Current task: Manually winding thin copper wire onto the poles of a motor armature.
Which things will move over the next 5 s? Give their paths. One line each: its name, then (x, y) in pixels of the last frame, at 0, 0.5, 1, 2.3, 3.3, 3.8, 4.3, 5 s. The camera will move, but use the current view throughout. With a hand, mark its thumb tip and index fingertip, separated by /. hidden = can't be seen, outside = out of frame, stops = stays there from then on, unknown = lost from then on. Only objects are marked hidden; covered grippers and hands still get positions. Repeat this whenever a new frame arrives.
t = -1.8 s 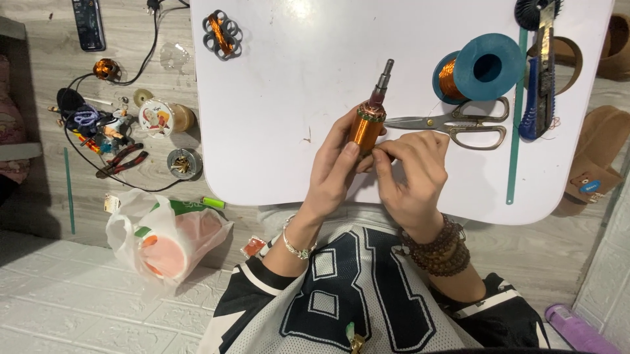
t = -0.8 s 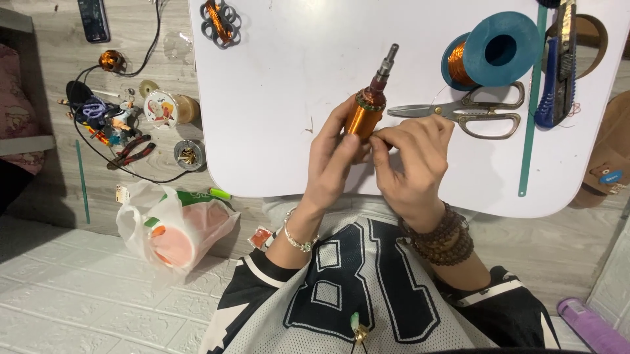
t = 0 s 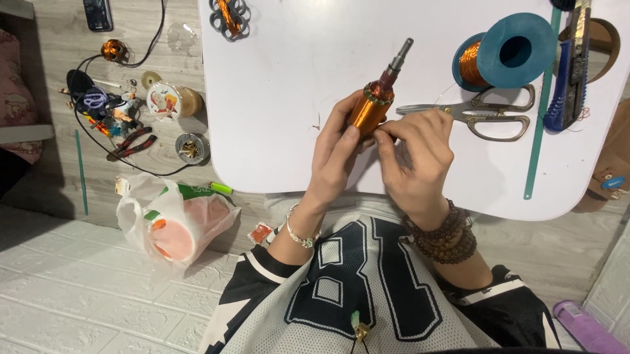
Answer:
left hand: (354, 128)/(368, 91) (352, 122)/(365, 91) (350, 120)/(364, 90) (357, 133)/(373, 99) (356, 133)/(372, 100) (370, 140)/(375, 98) (359, 129)/(374, 98) (369, 131)/(380, 101)
right hand: (376, 124)/(376, 130) (370, 128)/(373, 129) (415, 146)/(416, 140) (380, 131)/(380, 138) (388, 130)/(384, 137) stops

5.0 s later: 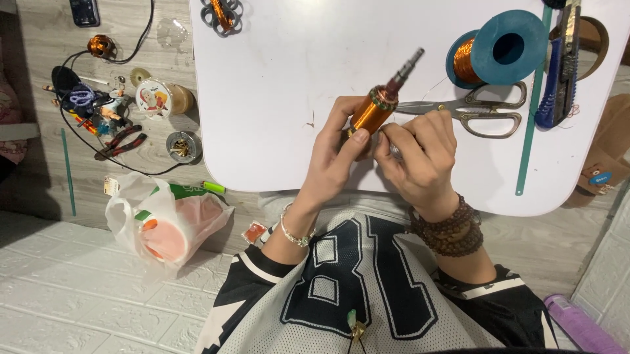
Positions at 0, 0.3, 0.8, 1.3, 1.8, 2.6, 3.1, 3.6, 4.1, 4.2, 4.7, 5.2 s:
copper-wound motor armature: (378, 106) (376, 105) (372, 105) (369, 104) (369, 103) (372, 108) (376, 100) (372, 95) (385, 104) (386, 104) (378, 117) (394, 117)
thin copper wire strand: hidden hidden (390, 130) (385, 142) (388, 137) (397, 145) (395, 148) hidden hidden hidden hidden hidden
left hand: (366, 129)/(376, 99) (356, 122)/(372, 93) (363, 132)/(371, 96) (358, 128)/(371, 97) (365, 127)/(363, 90) (360, 131)/(369, 98) (363, 124)/(367, 88) (369, 122)/(374, 94) (375, 126)/(380, 107) (376, 129)/(381, 111) (379, 137)/(386, 117) (394, 139)/(396, 107)
right hand: (384, 125)/(382, 132) (381, 125)/(381, 132) (379, 128)/(379, 133) (368, 135)/(378, 128) (366, 143)/(385, 112) (385, 147)/(390, 128) (390, 139)/(387, 130) (377, 140)/(383, 111) (383, 129)/(376, 103) (382, 129)/(375, 102) (386, 135)/(379, 99) (408, 125)/(400, 106)

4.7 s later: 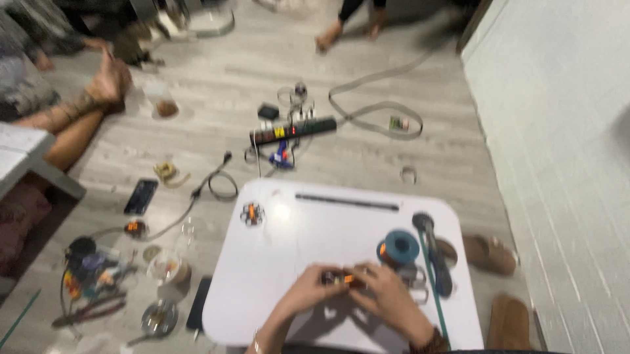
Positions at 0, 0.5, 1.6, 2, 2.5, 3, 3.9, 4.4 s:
copper-wound motor armature: (345, 278) (354, 274) (382, 290) (386, 291) (391, 285) (391, 284) (393, 302) (382, 331)
left hand: (346, 288)/(350, 279) (356, 288)/(355, 271) (353, 259)/(357, 248) (349, 255)/(352, 242) (374, 307)/(358, 278) (364, 300)/(363, 291) (360, 288)/(356, 283) (345, 284)/(348, 283)
right hand: (351, 294)/(345, 268) (363, 277)/(357, 266) (376, 292)/(373, 283) (381, 293)/(377, 286) (400, 281)/(385, 277) (395, 284)/(388, 274) (386, 307)/(390, 291) (368, 343)/(391, 314)

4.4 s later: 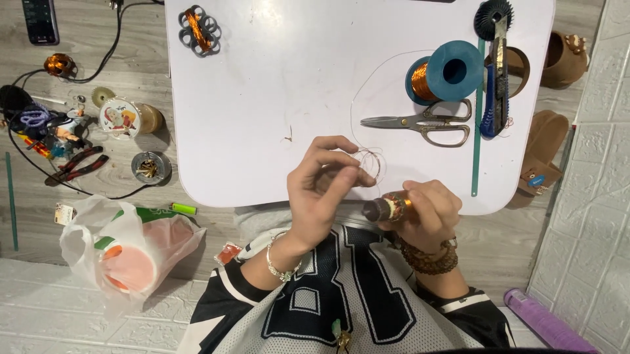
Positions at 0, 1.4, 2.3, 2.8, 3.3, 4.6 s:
copper-wound motor armature: (397, 207) (421, 164) (362, 121) (335, 180) (334, 173) (313, 114)
thin copper wire strand: (368, 162) (360, 154) (351, 127) (343, 107) (343, 107) (356, 90)
left hand: (353, 167)/(357, 163) (332, 136)/(351, 141) (387, 226)/(393, 207) (324, 202)/(320, 170) (323, 190)/(334, 168) (283, 128)/(312, 102)
right hand: (377, 218)/(411, 189) (429, 167)/(416, 146) (345, 131)/(346, 111) (328, 186)/(334, 165) (329, 185)/(323, 149) (311, 139)/(315, 145)

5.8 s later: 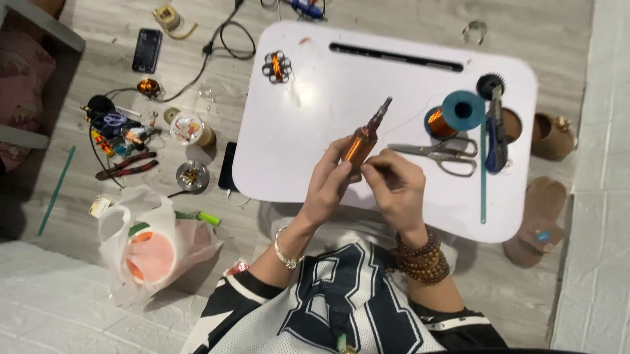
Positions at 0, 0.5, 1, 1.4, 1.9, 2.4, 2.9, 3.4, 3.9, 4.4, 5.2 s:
copper-wound motor armature: (361, 145) (369, 147) (376, 162) (374, 163) (376, 166) (373, 162) (373, 158) (374, 159) (370, 156) (369, 160) (372, 165)
thin copper wire strand: (402, 124) (409, 120) (413, 117) hidden hidden hidden (417, 120) (421, 120) (413, 124) (419, 122) (419, 119)
left hand: (348, 161)/(360, 135) (347, 165)/(367, 139) (359, 182)/(369, 152) (358, 183)/(366, 147) (357, 187)/(371, 153) (354, 176)/(373, 149) (360, 183)/(368, 146) (361, 176)/(374, 149) (362, 177)/(368, 143) (357, 176)/(370, 143) (366, 191)/(365, 150)
right hand: (362, 164)/(363, 171) (369, 166)/(371, 175) (377, 180)/(380, 187) (382, 192)/(382, 194) (380, 191)/(384, 185) (376, 184)/(380, 180) (375, 179)/(379, 178) (373, 180)/(378, 178) (377, 171)/(375, 177) (377, 171)/(375, 175) (379, 179)/(379, 184)

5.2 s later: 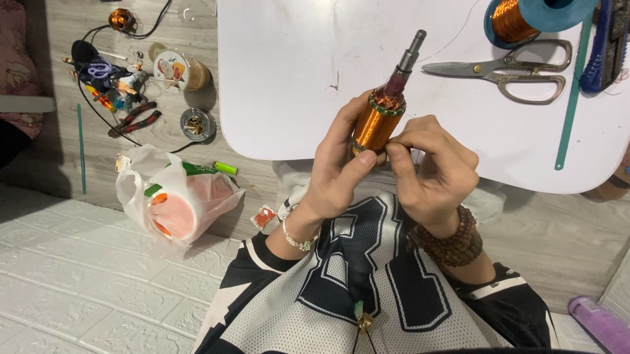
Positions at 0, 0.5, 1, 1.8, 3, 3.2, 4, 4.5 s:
copper-wound motor armature: (381, 116) (378, 123) (378, 123) (386, 117) (378, 114) (378, 117) (374, 108) (373, 106)
left hand: (372, 154)/(371, 93) (380, 162)/(373, 97) (378, 162)/(373, 99) (365, 135)/(380, 91) (361, 145)/(379, 102) (360, 140)/(385, 102) (371, 142)/(372, 88) (362, 138)/(378, 87)

